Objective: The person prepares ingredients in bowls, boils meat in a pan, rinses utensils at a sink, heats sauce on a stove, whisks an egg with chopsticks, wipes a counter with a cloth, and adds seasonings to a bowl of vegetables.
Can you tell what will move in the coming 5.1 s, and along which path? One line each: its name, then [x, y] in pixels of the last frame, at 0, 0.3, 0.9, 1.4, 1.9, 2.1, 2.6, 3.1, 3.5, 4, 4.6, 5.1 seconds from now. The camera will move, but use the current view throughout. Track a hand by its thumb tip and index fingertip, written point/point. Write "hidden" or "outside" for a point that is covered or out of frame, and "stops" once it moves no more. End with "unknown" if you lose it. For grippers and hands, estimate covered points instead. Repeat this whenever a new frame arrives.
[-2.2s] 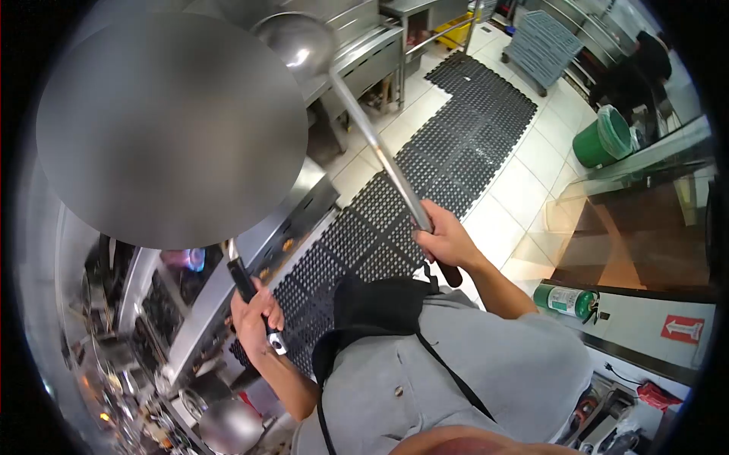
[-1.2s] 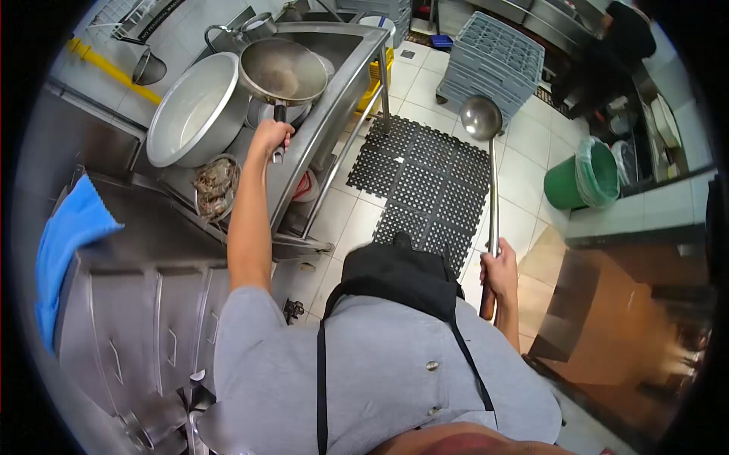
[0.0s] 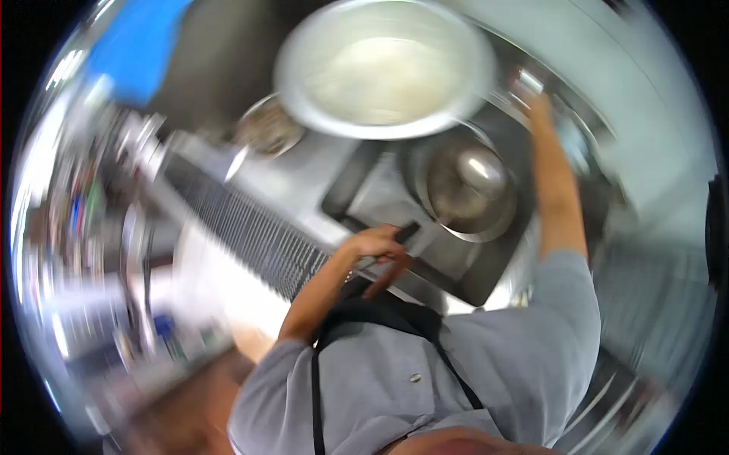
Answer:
frying pan with black handle: [465, 193] [457, 206] [438, 224] [461, 194] [457, 189] [465, 201] [477, 194] [472, 205] [457, 190] [449, 191] [456, 190] [459, 192]
long steel ladle with wooden handle: [439, 216] [450, 231] [430, 242] [473, 236] [494, 251] [474, 239] [502, 284] [510, 283] [528, 273] [517, 273] [513, 283] [512, 284]
chrome faucet handle: [529, 91] [524, 101] [509, 108] stops
left hand: [403, 254]/[402, 249] [422, 263]/[412, 264] [426, 268]/[425, 267] [434, 252]/[426, 252] [418, 245]/[411, 243] [415, 249]/[409, 247] [380, 231]/[382, 221] [407, 265]/[404, 259] stops
right hand: [523, 88]/[519, 88] [522, 104]/[526, 98] [502, 113]/[497, 103] [462, 281]/[463, 278] [481, 313]/[487, 300] [467, 303]/[479, 277] [492, 374]/[509, 344] [472, 365]/[491, 349] [474, 353]/[481, 347] [471, 346]/[479, 340] [463, 351]/[472, 344] [462, 352]/[470, 345]

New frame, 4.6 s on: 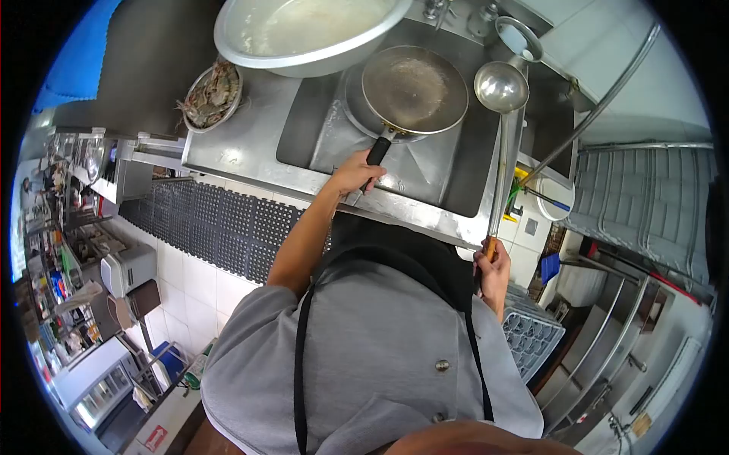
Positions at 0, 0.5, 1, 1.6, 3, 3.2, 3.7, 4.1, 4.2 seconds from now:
frying pan with black handle: [415, 90] [416, 91] [412, 90] [412, 91] [399, 118] [356, 144] [217, 223] [177, 272] [176, 288]
long steel ladle with wooden handle: [502, 165] [502, 168] [502, 164] [495, 159] [497, 159] [430, 169] [279, 217] [210, 237] [199, 250]
chrome faucet handle: [442, 11] [442, 11] [442, 11] [442, 11] [442, 11] [442, 11] [442, 11] [483, 6] [483, 9]
left hand: [386, 172]/[380, 169] [386, 173]/[381, 170] [384, 171]/[378, 168] [384, 173]/[378, 171] [360, 234]/[358, 226] [342, 270]/[338, 255] [304, 324]/[294, 324] [260, 320]/[259, 323] [254, 324]/[254, 327]
right hand: [477, 253]/[483, 243] [476, 255]/[481, 246] [475, 252]/[481, 241] [472, 254]/[479, 237] [517, 278]/[517, 258] [512, 270]/[503, 252] [441, 47]/[434, 46] outside [470, 6]/[471, 8]

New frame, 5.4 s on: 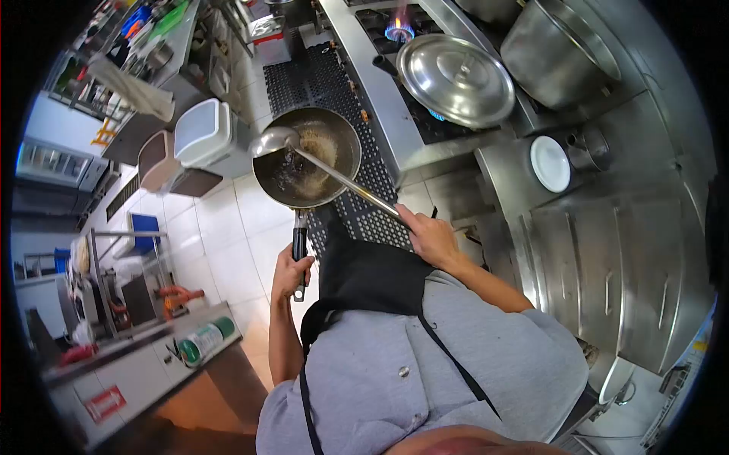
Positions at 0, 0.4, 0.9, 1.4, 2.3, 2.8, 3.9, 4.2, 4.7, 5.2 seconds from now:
frying pan with black handle: [306, 158] [315, 30] [381, 5] [396, 16] stops
long steel ladle with wooden handle: [342, 179] [330, 34] outside outside outside outside outside outside stops
left hand: [313, 258]/[306, 257] [275, 87]/[273, 85] [327, 25]/[327, 24] [333, 23]/[335, 31] outside outside outside outside outside outside
right hand: [415, 235]/[402, 206] [340, 93]/[348, 77] [349, 17]/[373, 16] [305, 7]/[326, 11] outside outside outside outside outside outside

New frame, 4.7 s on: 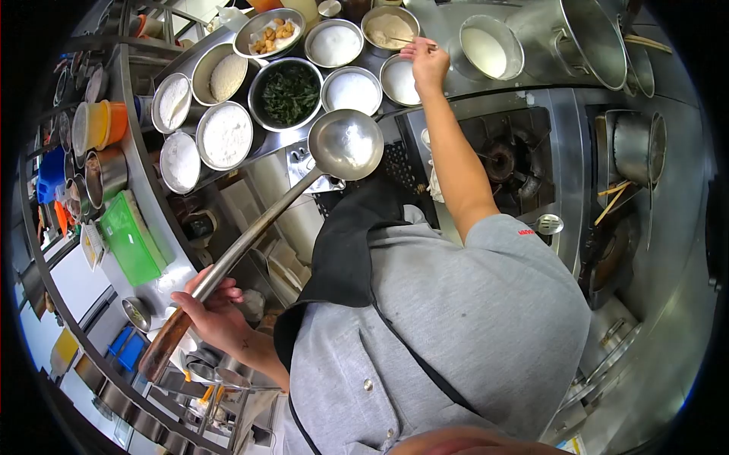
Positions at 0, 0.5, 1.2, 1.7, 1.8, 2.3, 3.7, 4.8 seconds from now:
long steel ladle with wooden handle: [268, 220] [269, 218] [266, 214] [266, 172] [269, 173] [262, 181] [488, 396] [482, 393]
small metal spoon: [399, 40] [401, 36] [403, 39] [432, 67] [424, 74] [436, 87] [414, 76] hidden
squeeze bottle of dark sauce: hidden hidden [359, 7] [359, 7] [359, 7] [359, 7] outside [547, 370]
left hand: [169, 297]/[205, 269] [167, 288]/[204, 260] [166, 288]/[202, 261] [159, 234]/[201, 212] [158, 239]/[201, 217] [163, 232]/[203, 211] outside [544, 370]/[544, 374]
right hand: [418, 38]/[411, 39] [418, 34]/[412, 35] [433, 44]/[428, 45] [457, 74]/[452, 74] [443, 79]/[439, 78] [480, 100]/[471, 99] [482, 391]/[478, 387] [470, 393]/[469, 390]

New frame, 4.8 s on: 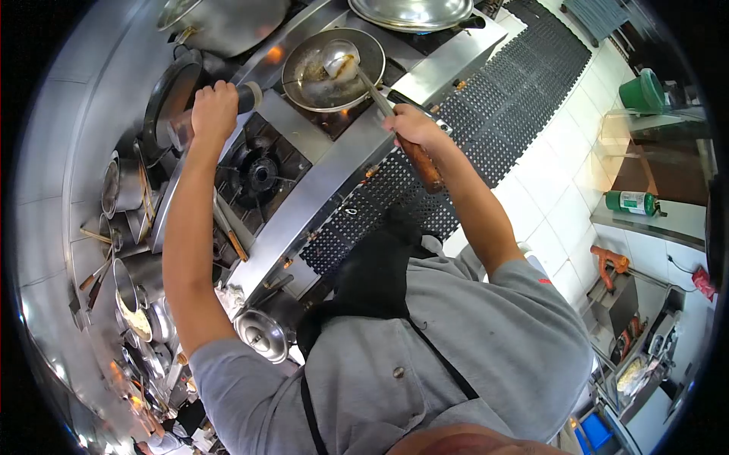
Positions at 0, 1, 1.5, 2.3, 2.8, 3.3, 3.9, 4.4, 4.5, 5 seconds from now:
long steel ladle with wooden handle: [376, 97] [369, 95] [376, 105] [345, 111] [356, 102] [372, 98] [386, 89] [390, 102] [390, 103] [310, 146]
squeeze bottle of dark sauce: [214, 111] [201, 118] [235, 166] [264, 303] [272, 265] [240, 192] [243, 207] [252, 312] [244, 339] [195, 392]
left hand: [223, 106]/[225, 96] [215, 106]/[216, 103] [245, 156]/[235, 149] [266, 302]/[254, 291] [280, 261]/[264, 252] [257, 188]/[235, 187] [258, 202]/[236, 202] [253, 304]/[240, 303] [241, 332]/[229, 337] [185, 389]/[188, 408]
right hand: [385, 123]/[387, 125] [377, 119]/[380, 123] [386, 134]/[395, 133] [355, 131]/[361, 139] [369, 130]/[377, 134] [382, 128]/[389, 132] [400, 125]/[403, 127] [404, 123]/[409, 110] [402, 132]/[405, 116] [324, 146]/[327, 153]

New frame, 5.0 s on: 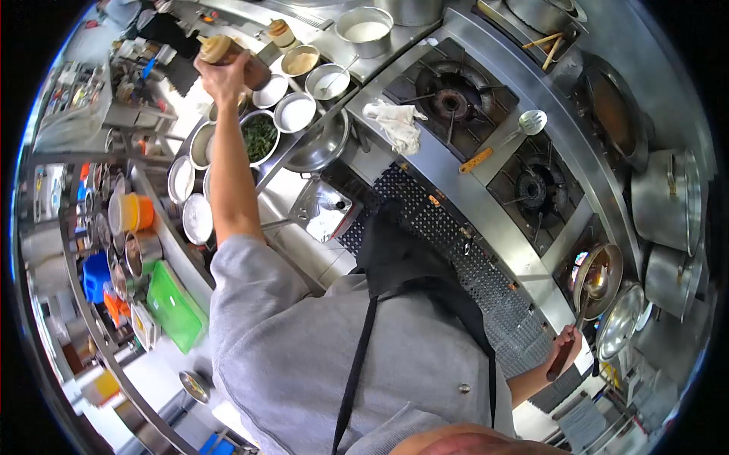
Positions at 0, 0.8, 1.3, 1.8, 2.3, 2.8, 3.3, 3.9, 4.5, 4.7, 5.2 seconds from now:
long steel ladle with wooden handle: [581, 315] [582, 298] [547, 210] [525, 229] hidden hidden hidden hidden hidden hidden hidden
squeeze bottle of dark sauce: [236, 64] [251, 59] hidden hidden hidden hidden hidden hidden hidden hidden hidden
shiny steel mixing bowl: hidden hidden hidden [269, 430] [269, 430] [276, 449] outside [270, 437] stops
darker steel mixing bowl: hidden hidden hidden hidden [259, 439] [259, 439] [270, 435] [227, 421] [248, 401] [244, 394] [244, 394]
steel pot of minced meat: hidden hidden hidden [297, 417] [297, 417] [297, 417] [297, 417] [297, 417] [303, 428] [258, 431] [165, 242]
left hand: [247, 52]/[204, 55] [268, 45]/[247, 46] [394, 224]/[388, 215] [360, 338]/[351, 331] [280, 430]/[286, 428] outside/[289, 454] outside [287, 438]/[292, 436] [318, 443]/[322, 446] [280, 448]/[284, 453] [232, 400]/[233, 398]
right hand: [579, 328]/[574, 327] [556, 295]/[553, 294] [528, 225]/[528, 228] [445, 293]/[444, 282] [351, 273]/[336, 261] [275, 358]/[267, 354] [263, 428]/[258, 426] [215, 410]/[206, 405] [245, 394]/[239, 390] [239, 409]/[238, 405] [156, 244]/[158, 239]

